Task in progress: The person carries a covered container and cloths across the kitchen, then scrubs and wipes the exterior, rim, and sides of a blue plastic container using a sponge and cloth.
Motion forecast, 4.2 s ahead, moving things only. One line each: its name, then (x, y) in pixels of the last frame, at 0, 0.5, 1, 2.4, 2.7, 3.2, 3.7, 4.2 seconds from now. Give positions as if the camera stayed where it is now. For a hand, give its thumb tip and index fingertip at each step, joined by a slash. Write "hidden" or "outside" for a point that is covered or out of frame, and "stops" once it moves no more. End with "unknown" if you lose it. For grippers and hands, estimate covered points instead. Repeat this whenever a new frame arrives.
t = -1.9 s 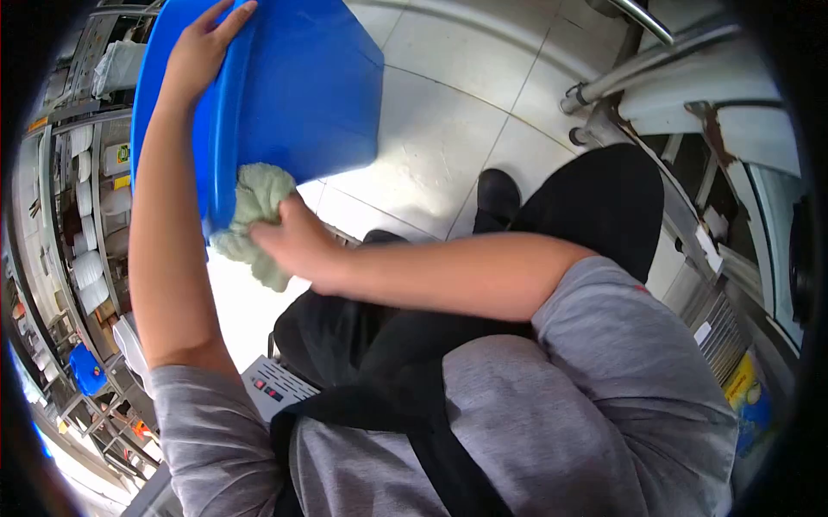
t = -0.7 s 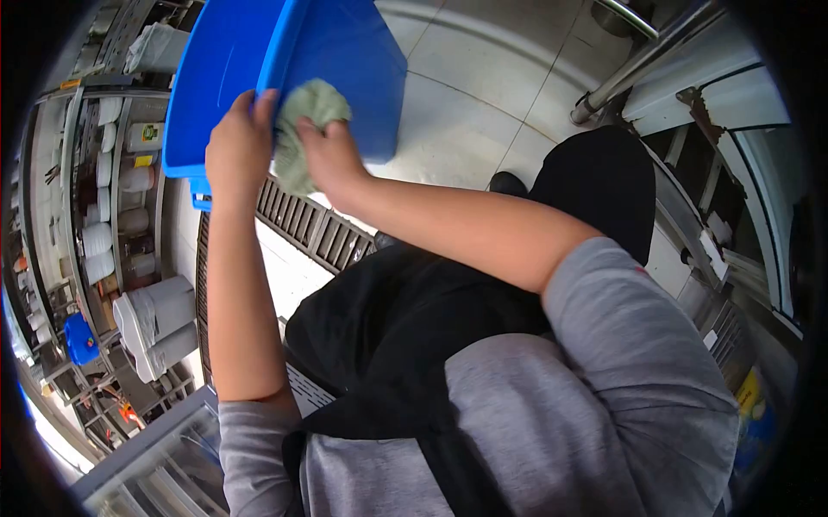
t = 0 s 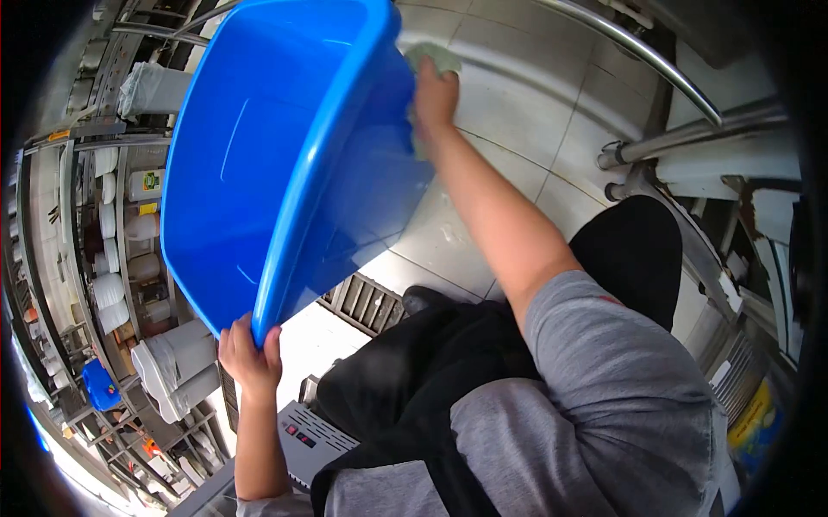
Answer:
large blue plastic container: (291, 162) (272, 167) (257, 216) (222, 229) (222, 229) (222, 229) (236, 240) (241, 240)
light green cloth: (431, 71) (397, 141) (404, 242) (332, 348) (374, 321) (417, 397) (326, 391) (322, 389)
soapy green and white sponge: hidden hidden hidden hidden hidden (305, 186) (285, 214) (298, 265)
left hand: (278, 320)/(251, 311) (363, 250)/(306, 226) (313, 364)/(271, 332) (329, 320)/(325, 298) (355, 310)/(387, 268) (405, 402)/(399, 378) (322, 381)/(266, 362) (317, 375)/(277, 361)
right hand: (418, 57)/(415, 60) (384, 143)/(393, 145) (389, 239)/(383, 213) unknown

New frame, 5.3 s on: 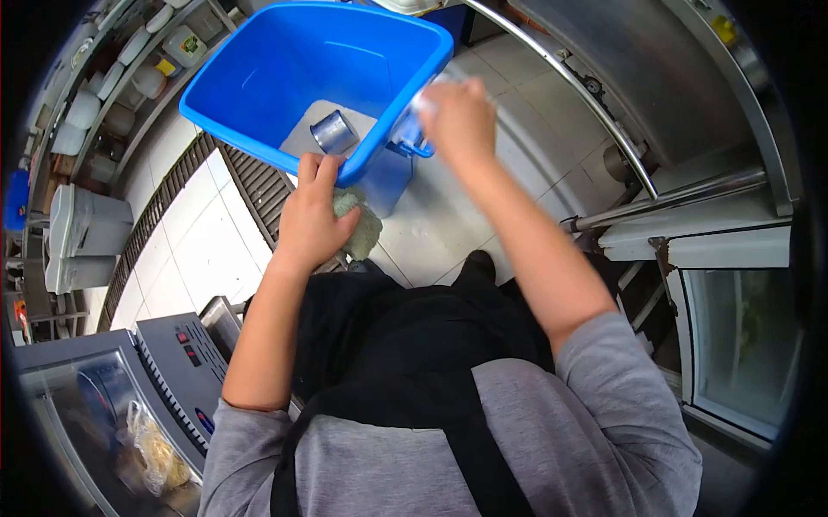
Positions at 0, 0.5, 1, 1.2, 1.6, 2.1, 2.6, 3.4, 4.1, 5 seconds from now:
large blue plastic container: (323, 97) (325, 97) (323, 106) (324, 110) (341, 121) (340, 120) (329, 121) (328, 97) (333, 95) (337, 94)
light green cloth: (358, 222) (360, 221) (356, 222) (351, 222) (346, 236) (347, 235) (351, 225) (364, 228) (369, 220) (374, 224)
soapy green and white sponge: (424, 103) (438, 92) (462, 98) (462, 114) (404, 135) (428, 111) (444, 81) (438, 93) (453, 129) (441, 125)
right hand: (424, 108)/(423, 96) (428, 111)/(426, 95) (456, 121)/(449, 108) (459, 130)/(454, 114) (404, 165)/(390, 154) (430, 125)/(426, 111) (433, 101)/(433, 89) (445, 103)/(437, 95) (457, 113)/(455, 105) (441, 122)/(446, 112)

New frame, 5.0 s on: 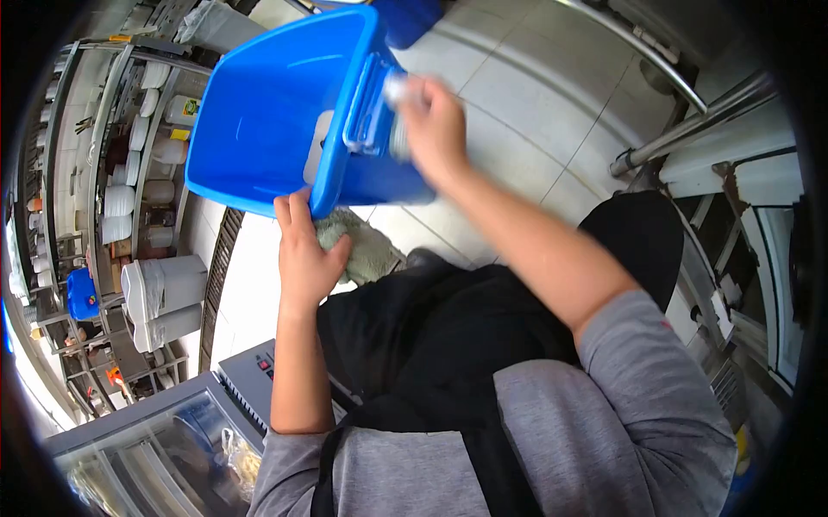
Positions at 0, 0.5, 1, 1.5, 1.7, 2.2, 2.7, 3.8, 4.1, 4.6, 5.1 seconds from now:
light green cloth: (360, 248) (353, 245) (351, 251) (349, 248) (350, 247) (347, 247) (345, 245) (347, 242) (346, 244) (347, 252) (338, 259)
soapy green and white sponge: (397, 114) (383, 157) (379, 149) (375, 92) (374, 96) (377, 133) (355, 87) (370, 72) (356, 116) (355, 154) (402, 230)
left hand: (336, 232)/(314, 191) (337, 231)/(310, 191) (337, 231)/(310, 194) (341, 229)/(310, 195) (341, 228)/(310, 194) (339, 231)/(311, 192) (335, 235)/(310, 196) (337, 230)/(310, 192) (339, 231)/(310, 195) (336, 231)/(308, 196) (337, 251)/(299, 197)
right hand: (397, 111)/(396, 97) (381, 165)/(378, 154) (368, 167)/(362, 164) (380, 104)/(366, 90) (379, 100)/(367, 87) (372, 104)/(371, 92) (365, 99)/(346, 93) (374, 82)/(366, 73) (368, 113)/(360, 105) (361, 150)/(348, 141) (390, 216)/(388, 208)

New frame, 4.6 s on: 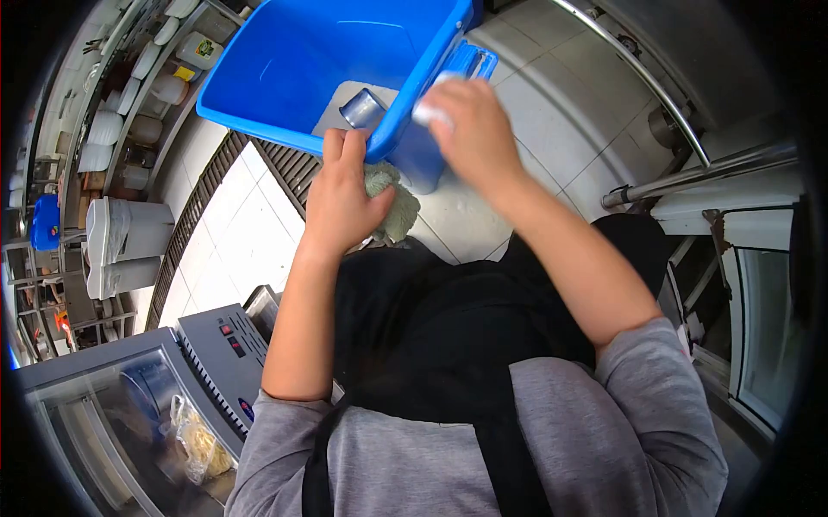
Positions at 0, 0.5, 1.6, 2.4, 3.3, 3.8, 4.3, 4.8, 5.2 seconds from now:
light green cloth: (392, 204) (385, 208) (466, 46) (493, 82) (460, 166) (463, 198) (518, 70) (466, 58) (539, 45)
soapy green and white sponge: (432, 110) (450, 197) (565, 213) (558, 209) (553, 207) (563, 209) stops
left hand: (384, 182)/(369, 136) (381, 202)/(368, 130) (505, 24)/(517, 5) (470, 86)/(486, 50) (432, 148)/(466, 85) (452, 177)/(453, 148) (497, 97)/(503, 60) (499, 104)/(501, 92) (521, 57)/(542, 43)
right hand: (439, 108)/(430, 95) (442, 181)/(441, 172) (566, 189)/(563, 185) (558, 187)/(553, 182) (555, 183)/(549, 179) (564, 183)/(559, 179) stops

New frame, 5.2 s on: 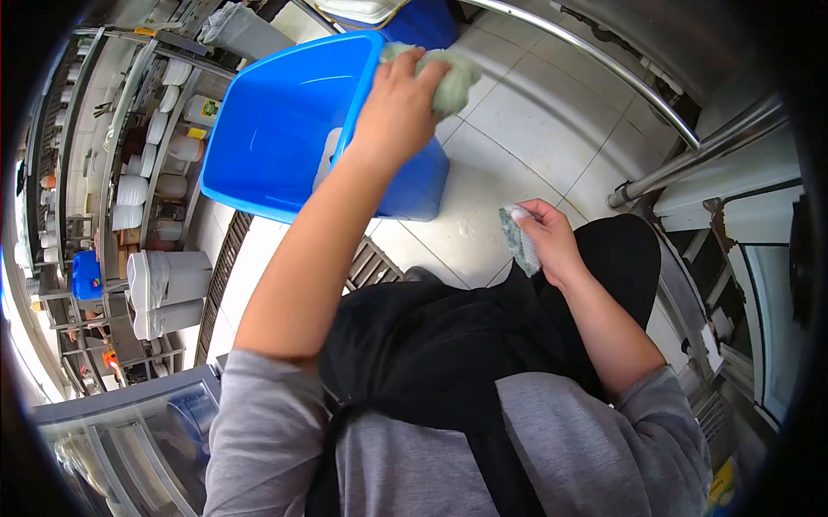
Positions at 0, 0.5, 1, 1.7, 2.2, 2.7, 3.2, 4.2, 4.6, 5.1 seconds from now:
large blue plastic container: (317, 129) (317, 129) (317, 129) (317, 129) (317, 129) (317, 129) (317, 129) (325, 158) (335, 144) (326, 149)
light green cloth: (442, 80) (383, 125) (382, 111) (420, 107) (399, 169) (386, 201) (345, 318) (330, 222) (353, 209) (369, 202)
soapy green and white sponge: (519, 238) (521, 235) (529, 233) (519, 235) (533, 236) (528, 238) (528, 241) (386, 185) (409, 160) (383, 148)
left hand: (428, 101)/(445, 77) (415, 166)/(415, 152) (412, 137)/(416, 125) (420, 74)/(441, 59) (407, 179)/(420, 165) (382, 222)/(381, 201) (325, 307)/(341, 270) (320, 213)/(314, 197) (346, 196)/(338, 181) (360, 187)/(353, 182)
right hand: (517, 211)/(511, 209) (521, 208)/(515, 206) (527, 206)/(521, 205) (515, 208)/(510, 206) (532, 207)/(527, 205) (527, 209)/(521, 207) (534, 208)/(524, 208) (385, 178)/(390, 164) (396, 184)/(402, 157) (392, 175)/(391, 147)

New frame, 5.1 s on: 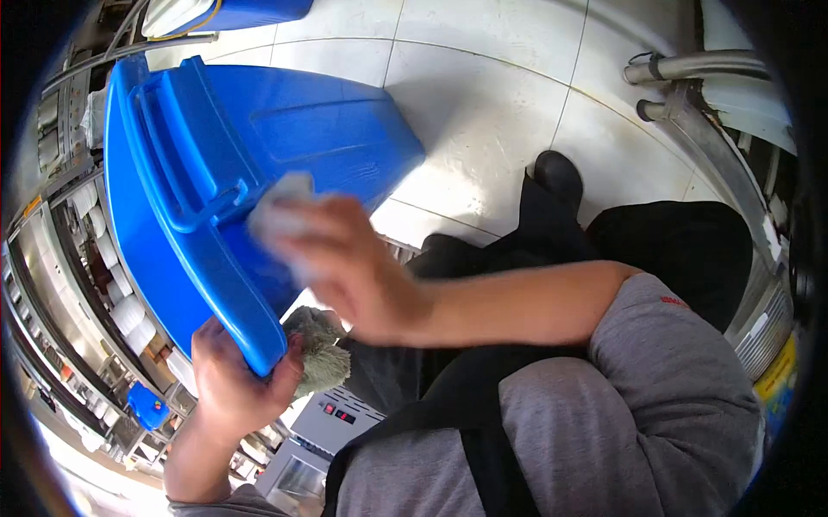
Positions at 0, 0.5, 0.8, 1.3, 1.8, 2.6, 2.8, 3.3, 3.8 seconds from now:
large blue plastic container: (246, 187) (265, 140) (255, 151) (253, 154) (246, 164) (241, 144) (238, 138) (163, 329) (230, 377)
light green cloth: (316, 352) (319, 332) (323, 341) (326, 345) (327, 356) (332, 348) (325, 338) (305, 378) (333, 431)
soapy green and white sponge: (282, 220) (385, 149) (421, 140) (408, 147) (393, 144) (403, 125) (389, 105) (414, 166) (445, 232)
left hand: (289, 334)/(273, 343) (285, 357)/(261, 328) (272, 380)/(227, 308) (279, 388)/(221, 319) (265, 371)/(229, 354) (289, 373)/(284, 349) (285, 370)/(278, 343) (283, 347)/(260, 334) (311, 414)/(302, 408)
right hand: (324, 246)/(290, 212) (395, 154)/(384, 131) (420, 144)/(416, 146) (410, 149)/(405, 146) (405, 140)/(395, 130) (404, 123)/(399, 118) (392, 107)/(390, 107) (418, 145)/(382, 138) (443, 206)/(435, 198)

